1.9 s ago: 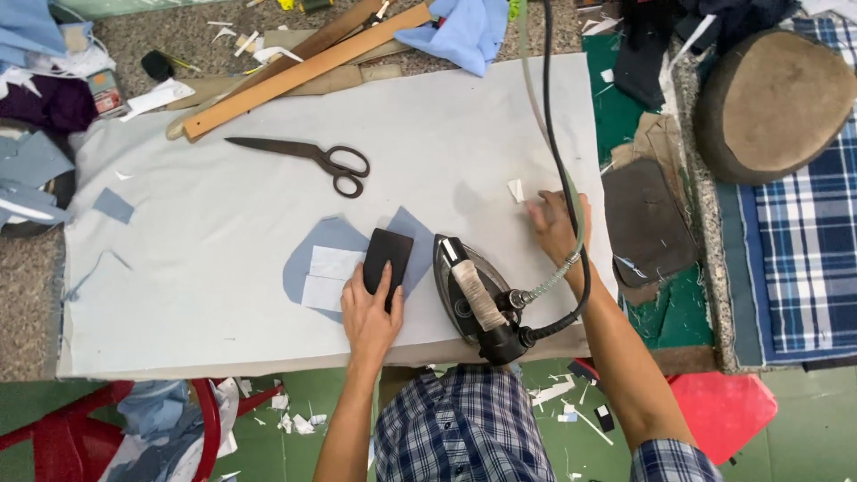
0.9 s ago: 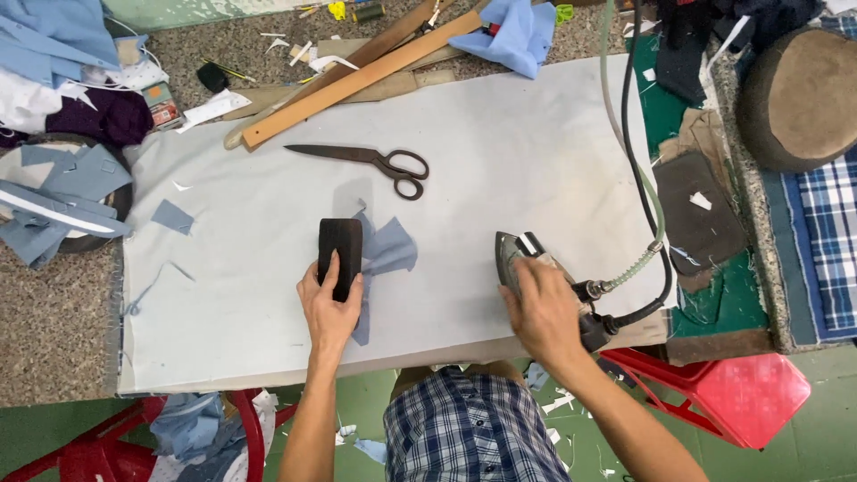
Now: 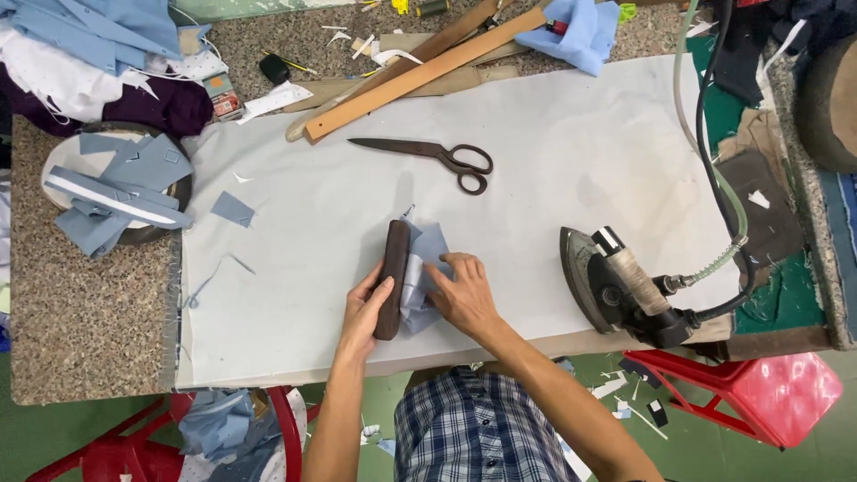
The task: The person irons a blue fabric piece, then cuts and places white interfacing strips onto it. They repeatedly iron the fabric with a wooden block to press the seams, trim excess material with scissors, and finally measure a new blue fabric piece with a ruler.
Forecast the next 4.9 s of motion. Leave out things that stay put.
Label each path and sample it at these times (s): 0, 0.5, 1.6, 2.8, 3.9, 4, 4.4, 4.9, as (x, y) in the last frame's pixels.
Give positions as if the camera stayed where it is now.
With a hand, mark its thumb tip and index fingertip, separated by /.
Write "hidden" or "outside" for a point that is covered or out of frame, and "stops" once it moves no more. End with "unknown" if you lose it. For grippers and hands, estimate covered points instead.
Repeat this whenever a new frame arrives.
steam iron: (620, 284) (620, 284) (620, 284) (620, 284) (614, 286) (598, 291) (467, 294) (489, 286)
dark wooden pressing block: (392, 278) (391, 278) (340, 278) (340, 278) (345, 268) (343, 263) (398, 297) (417, 295)
blue fabric piece with white interfacing: (423, 274) (426, 271) (490, 316) (460, 283) (445, 292) stops
left hand: (394, 276)/(386, 258) (388, 276)/(386, 259) (475, 296)/(468, 295) (487, 327)/(470, 294) (371, 281)/(337, 257) (359, 280)/(337, 254) (397, 326)/(409, 297) (409, 321)/(426, 296)
right hand: (431, 290)/(426, 265) (415, 321)/(428, 310) (468, 257)/(457, 238) (489, 312)/(506, 307) (593, 271)/(613, 253) (578, 278)/(604, 257) (460, 276)/(485, 269) (479, 264)/(502, 260)

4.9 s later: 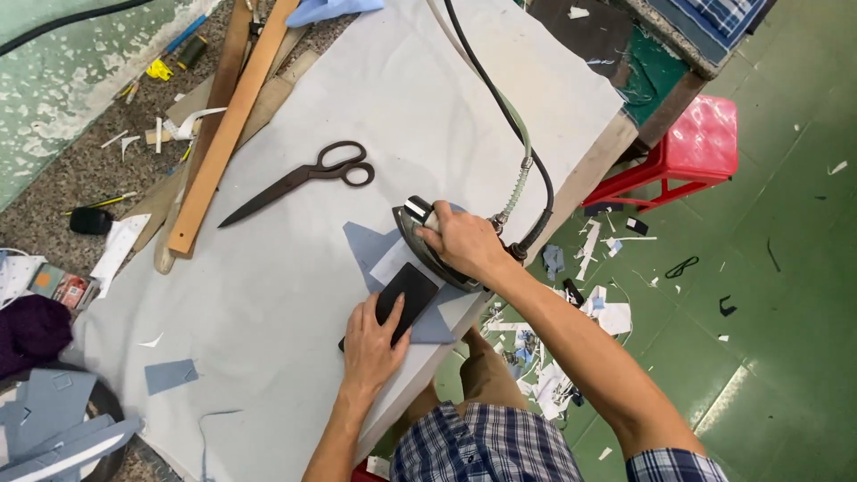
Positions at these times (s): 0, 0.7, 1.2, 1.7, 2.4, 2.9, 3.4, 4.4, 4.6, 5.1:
steam iron: (445, 245) (445, 245) (441, 241) (440, 247) (440, 246) (444, 244) (445, 245) (509, 120) (510, 119) (515, 117)
dark wooden pressing block: (395, 303) (400, 277) (393, 274) (392, 274) (390, 274) (391, 275) (391, 274) (410, 236) (437, 214) (406, 234)
large tailor's scissors: (305, 177) (305, 177) (272, 180) stops
blue fabric piece with white interfacing: (399, 270) (399, 270) (399, 270) (399, 270) (399, 270) (399, 270) (399, 270) (399, 270) (399, 270) (454, 216)
left hand: (407, 328)/(403, 297) (379, 245)/(363, 233) (301, 202)/(273, 183) (403, 265)/(383, 242) (401, 264)/(381, 241) (402, 262)/(381, 242) (401, 262)/(380, 241) (435, 235)/(401, 227) (458, 212)/(428, 205) (433, 227)/(396, 226)
right hand: (421, 235)/(437, 216) (420, 235)/(439, 215) (416, 230)/(441, 225) (417, 231)/(445, 226) (417, 230)/(445, 224) (419, 223)/(444, 216) (421, 226)/(445, 218) (541, 152)/(521, 110) (559, 135)/(525, 113) (492, 213)/(474, 195)

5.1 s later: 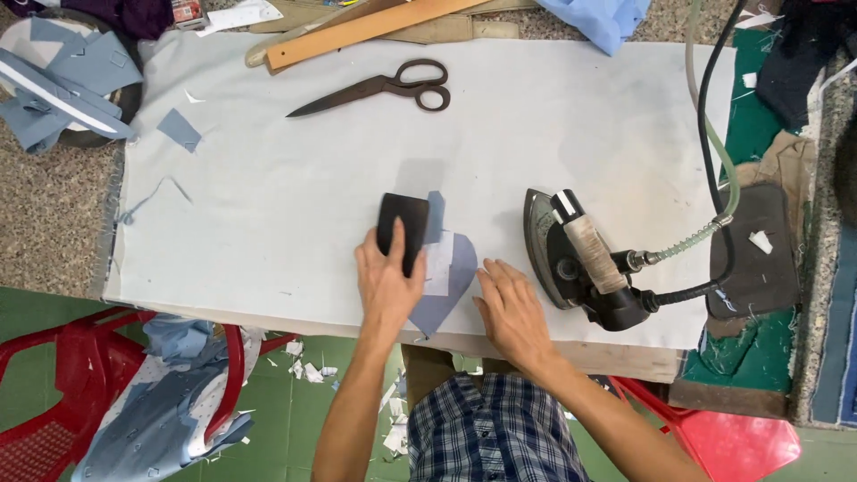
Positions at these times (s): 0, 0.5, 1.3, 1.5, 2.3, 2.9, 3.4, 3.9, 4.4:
steam iron: (581, 260) (581, 260) (581, 260) (576, 258) (393, 270) (404, 265) (400, 278) (398, 277) (389, 280)
dark wooden pressing block: (399, 236) (284, 223) (284, 223) (287, 214) (274, 217) (459, 362) (538, 254) (536, 255) (488, 252)
blue fabric piece with white interfacing: (437, 268) (436, 275) (414, 269) stops
left hand: (424, 254)/(400, 223) (397, 286)/(377, 266) (355, 257)/(333, 233) (303, 231)/(264, 206) (295, 234)/(263, 212) (483, 384)/(447, 356) (528, 272)/(527, 286) (533, 283)/(523, 283) (547, 280)/(531, 272)
right hand: (477, 296)/(478, 270) (442, 303)/(447, 268) (470, 324)/(464, 296) (561, 260)/(582, 230) (356, 278)/(375, 254) (459, 278)/(391, 258) (355, 283)/(379, 267) (354, 283)/(379, 265) (346, 288)/(370, 268)

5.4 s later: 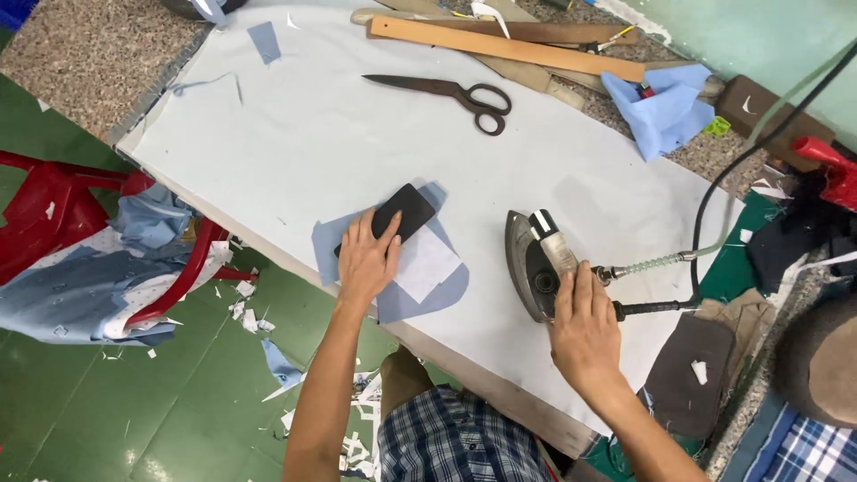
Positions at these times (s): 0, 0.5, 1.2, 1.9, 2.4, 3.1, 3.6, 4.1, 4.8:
steam iron: (549, 268) (540, 273) (421, 277) (469, 312) (590, 280) stops
dark wooden pressing block: (394, 220) (393, 226) (389, 230) (391, 227) (411, 236) (337, 179) (311, 141) stops
large tailor's scissors: (450, 92) (450, 92) (450, 92) (450, 92) (450, 92) (443, 89) (452, 152) (501, 363) (458, 353)
left hand: (396, 237)/(402, 215) (398, 219)/(404, 198) (390, 218)/(400, 196) (410, 236)/(402, 198) (429, 255)/(423, 215) (348, 192)/(365, 162) (369, 249)/(349, 211) (411, 315)/(398, 276) (384, 280)/(363, 251)
right hand: (551, 327)/(569, 279) (522, 248)/(550, 239) (421, 242)/(437, 259) (459, 284)/(476, 290) (587, 246)/(610, 252) (473, 117)/(466, 98) (445, 188)/(469, 169) (510, 403)/(503, 392) (465, 389)/(461, 383)

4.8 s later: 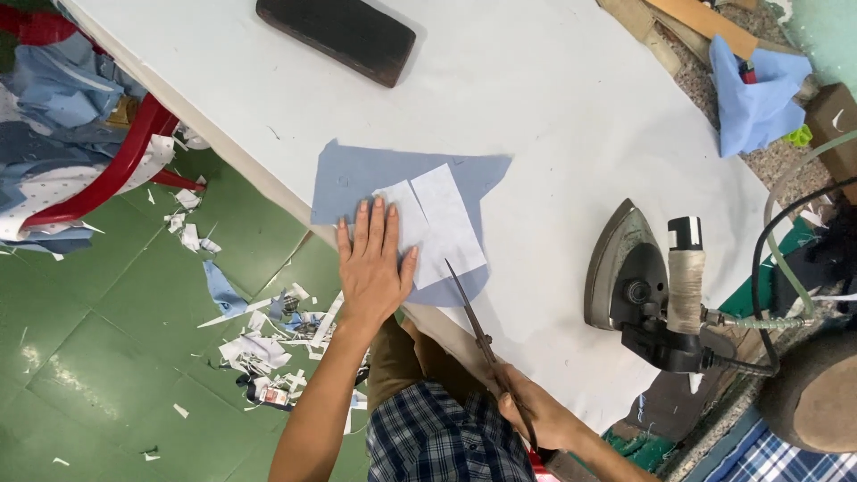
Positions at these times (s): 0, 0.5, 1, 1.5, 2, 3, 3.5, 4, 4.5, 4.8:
large tailor's scissors: (486, 345) (478, 321) (463, 291) (448, 257) (467, 279) (504, 324) (493, 295) (482, 264) (477, 250) (519, 284)
blue fabric piece with white interfacing: (412, 222) (412, 222) (414, 221) (416, 221) (407, 212) (403, 215) (404, 216) (405, 217) (403, 219) (373, 208)
left hand: (416, 247)/(393, 206) (415, 247)/(393, 204) (417, 246)/(391, 202) (415, 244)/(390, 203) (400, 223)/(372, 179) (460, 274)/(436, 227) (461, 273)/(435, 226) (458, 270)/(435, 225) (458, 273)/(438, 228) (416, 255)/(382, 204)
right hand: (500, 396)/(479, 376) (490, 367)/(479, 361) (474, 339)/(465, 337) (457, 303)/(451, 308) (486, 331)/(468, 328) (513, 374)/(501, 373) (504, 344)/(492, 344) (488, 314)/(488, 318) (486, 293)/(483, 305) (521, 341)/(508, 323)

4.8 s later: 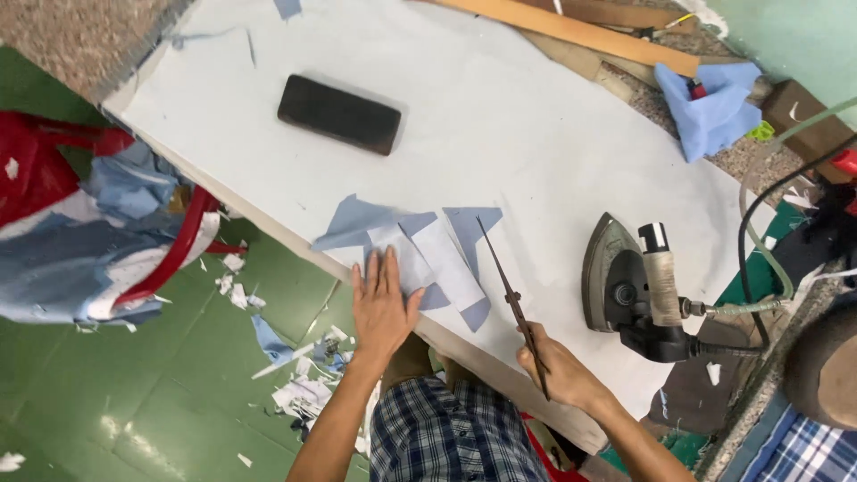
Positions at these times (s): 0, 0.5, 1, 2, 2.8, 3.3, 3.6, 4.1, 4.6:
large tailor's scissors: (513, 300) (470, 371) (413, 348) (358, 272) (337, 336) (341, 307) (336, 311) (341, 304) (363, 348)
blue fabric piece with white interfacing: (386, 252) (403, 253) (401, 258) (395, 260) (351, 226) (342, 218) (339, 216) (339, 216) (347, 221)
left hand: (424, 287)/(390, 249) (440, 279)/(457, 238) (408, 288)/(433, 246) (380, 236)/(405, 214) (334, 180)/(339, 160) (341, 262)/(363, 220) (338, 262)/(359, 221) (337, 261)/(357, 219) (359, 242)/(368, 217)
right hand: (519, 348)/(512, 335) (444, 410)/(452, 389) (383, 370)/(371, 348) (331, 291)/(310, 292) (291, 371)/(300, 354) (300, 340)/(295, 331) (294, 338)/(308, 328) (305, 322)/(318, 314) (319, 362)/(322, 351)

